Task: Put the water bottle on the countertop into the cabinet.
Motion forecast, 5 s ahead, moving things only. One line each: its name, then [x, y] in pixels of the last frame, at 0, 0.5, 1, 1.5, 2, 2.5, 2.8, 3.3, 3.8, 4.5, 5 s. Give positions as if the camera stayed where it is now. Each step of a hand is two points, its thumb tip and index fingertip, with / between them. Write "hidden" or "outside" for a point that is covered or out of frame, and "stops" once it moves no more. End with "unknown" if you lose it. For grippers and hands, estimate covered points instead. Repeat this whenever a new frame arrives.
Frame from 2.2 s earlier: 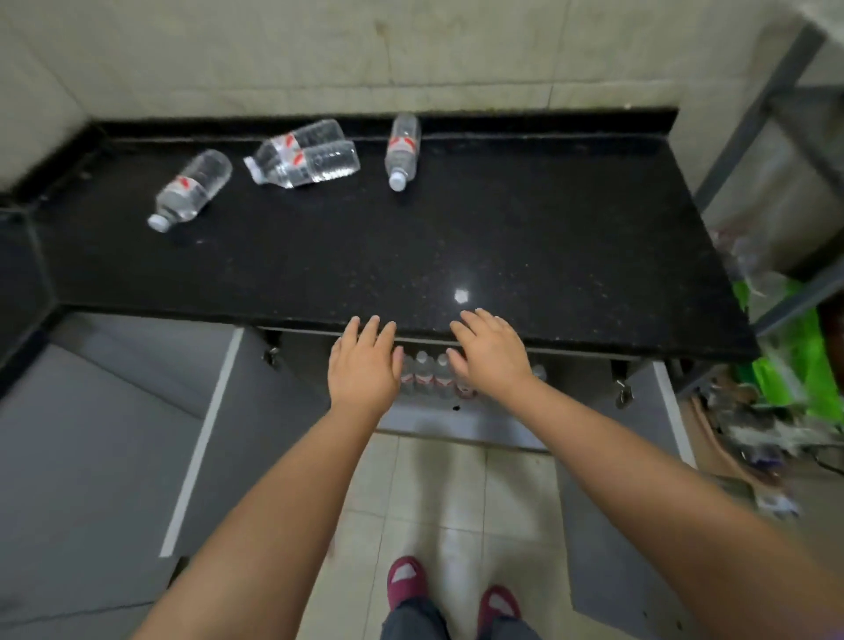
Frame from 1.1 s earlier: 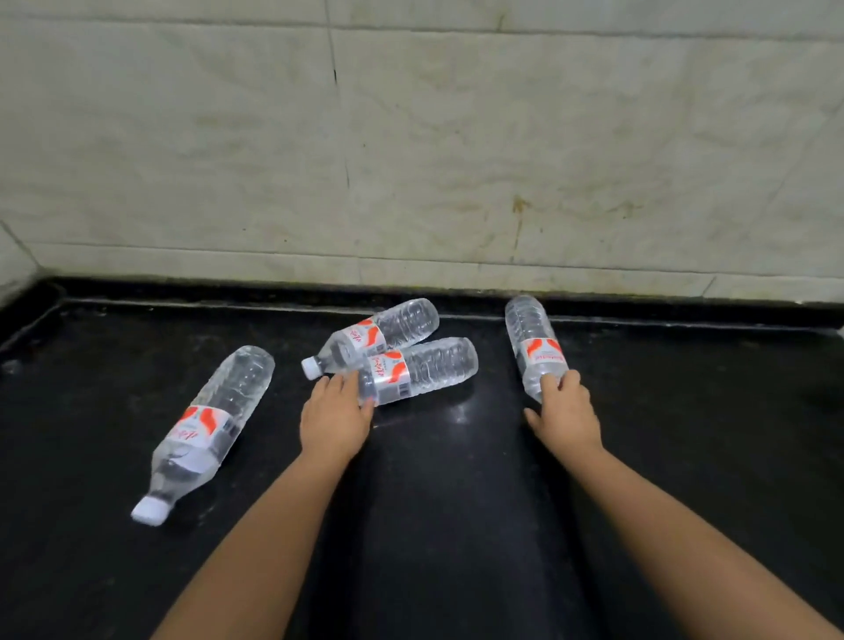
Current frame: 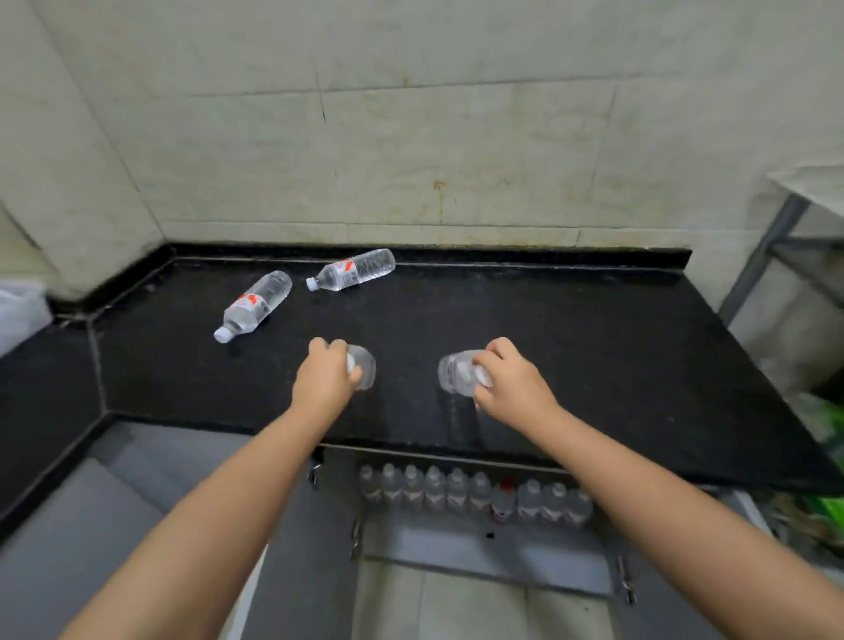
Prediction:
clear water bottle with white cap: [462, 373] outside outside [650, 603] [588, 567] [583, 555] [582, 555] [587, 558] [584, 555] [583, 547] [584, 545]
clear water bottle with white cap: [357, 367] [480, 616] [492, 608] [548, 586] [548, 559] [553, 543] [557, 541] stops
left hand: [352, 366]/[339, 356] [471, 537]/[463, 513] [501, 573]/[521, 527] [546, 563]/[554, 538] [556, 538]/[552, 527] [561, 522]/[552, 518] [568, 526]/[571, 503] [563, 525]/[571, 509] [569, 523]/[569, 508] stops
right hand: [480, 382]/[478, 368] [599, 567]/[598, 559] [654, 600]/[638, 527] [654, 585]/[644, 551] [594, 546]/[601, 539] [584, 528]/[590, 526] [592, 541]/[587, 526] [592, 540]/[592, 534] [591, 536]/[584, 524] [586, 526]/[587, 513] [585, 520]/[587, 509]

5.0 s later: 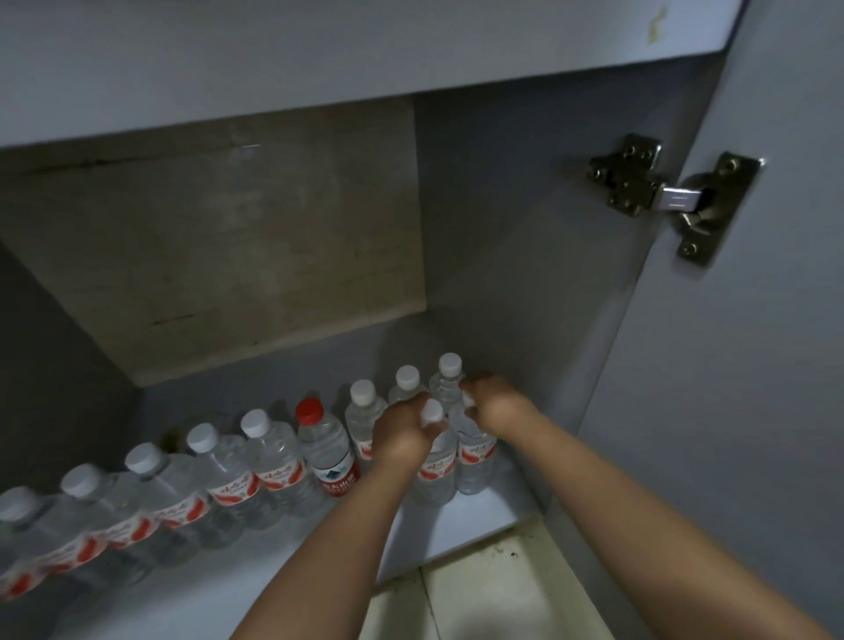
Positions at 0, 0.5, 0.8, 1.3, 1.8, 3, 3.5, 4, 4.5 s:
clear water bottle with white cap: [434, 457] [418, 436] stops
left hand: [441, 414]/[431, 399] [384, 463]/[386, 427] [89, 621]/[154, 515] unknown
right hand: [464, 404]/[462, 387] [463, 462]/[470, 437] outside/[484, 546] unknown

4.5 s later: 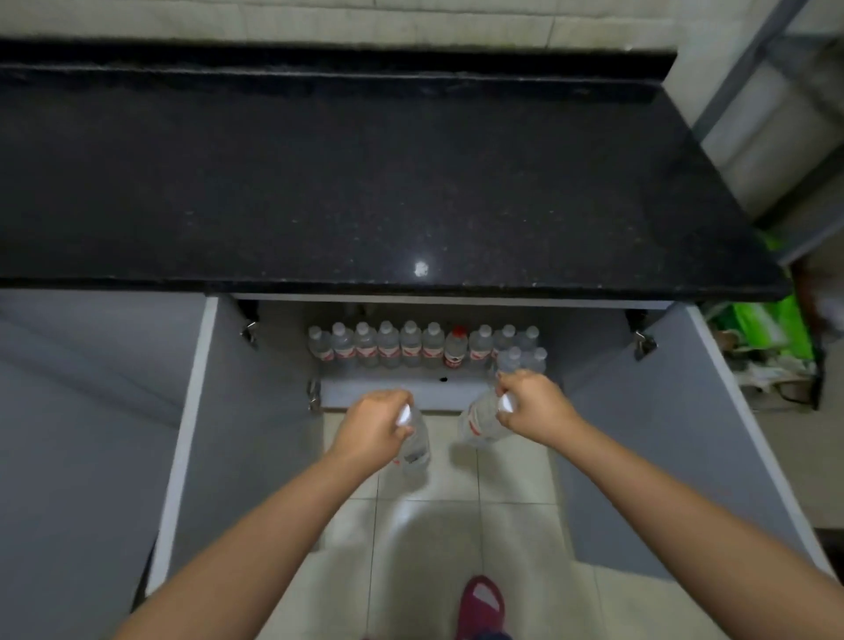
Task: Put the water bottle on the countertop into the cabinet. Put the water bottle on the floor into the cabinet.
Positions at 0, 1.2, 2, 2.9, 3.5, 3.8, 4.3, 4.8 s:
clear water bottle with white cap: [411, 438] [435, 394] [436, 394] [445, 387] [459, 373] stops
clear water bottle with white cap: [485, 417] [479, 388] [479, 391] [482, 382] [481, 375] stops
left hand: [411, 422]/[407, 398] [432, 381]/[434, 362] [433, 381]/[445, 363] [447, 369]/[449, 364] [465, 356]/[468, 347] [450, 365]/[452, 350] [367, 458]/[356, 438] outside
right hand: [498, 411]/[498, 393] [481, 376]/[490, 363] [479, 375]/[488, 365] [481, 364]/[488, 360] [479, 359]/[486, 345] [480, 365]/[488, 340] [386, 445]/[390, 417] outside

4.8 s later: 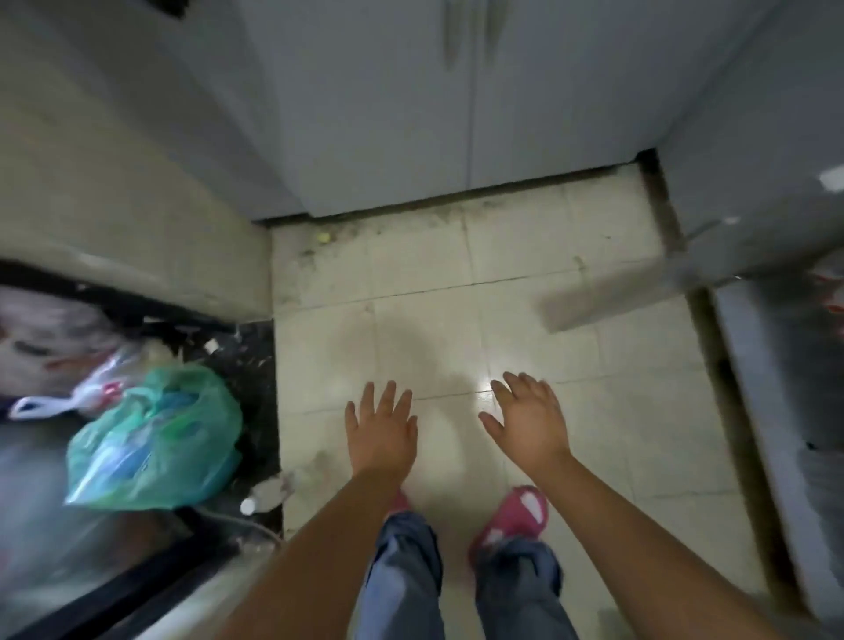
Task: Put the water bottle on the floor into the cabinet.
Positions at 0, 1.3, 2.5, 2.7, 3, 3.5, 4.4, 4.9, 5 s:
clear water bottle with white cap: hidden [269, 575] [433, 398] [570, 412] [744, 424] [813, 407] [836, 421] [819, 407] [818, 408]
clear water bottle with white cap: [285, 487] [233, 519] [490, 415] [612, 453] [806, 484] [837, 452] [843, 477] [816, 469] [815, 469]
left hand: [410, 410]/[404, 380] [283, 586]/[273, 583] [375, 483]/[404, 459] [536, 439]/[548, 430] [733, 427]/[752, 424] [821, 399]/[841, 396] outside outside outside
right hand: [478, 406]/[490, 374] [255, 503]/[247, 507] [495, 460]/[486, 427] [612, 474]/[608, 449] [812, 510]/[805, 488] outside outside outside outside

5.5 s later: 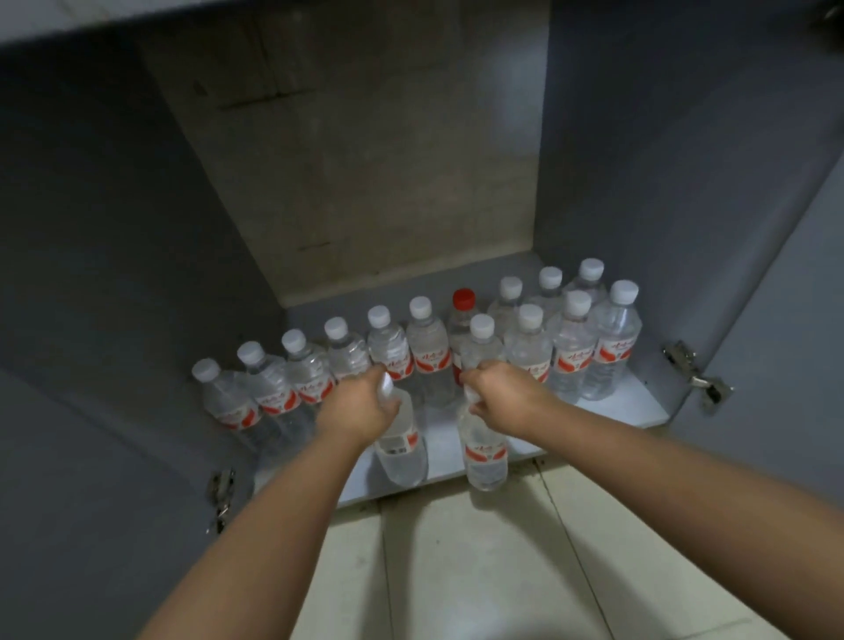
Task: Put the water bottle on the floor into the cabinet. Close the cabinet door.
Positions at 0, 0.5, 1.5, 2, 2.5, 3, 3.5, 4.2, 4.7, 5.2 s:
clear water bottle with white cap: [398, 435] [403, 404] [401, 382] [401, 382] [401, 382] [401, 382] [401, 382] hidden hidden hidden
clear water bottle with white cap: [483, 441] [445, 395] [432, 379] [432, 379] [432, 379] [432, 379] [432, 379] [432, 379] hidden hidden
gray cabinet door, left-hinged: [86, 508] [86, 508] [86, 508] [86, 508] [86, 508] [86, 508] outside outside [6, 101] outside
gray cabinet door, right-hinged: [778, 383] [778, 383] [778, 383] [778, 383] hidden hidden hidden hidden outside outside
left hand: [393, 397]/[381, 366] [389, 367]/[399, 346] [381, 363]/[392, 314] [757, 195]/[708, 154] unknown
right hand: [471, 400]/[464, 379] [449, 352]/[438, 344] [471, 362]/[446, 320] outside unknown

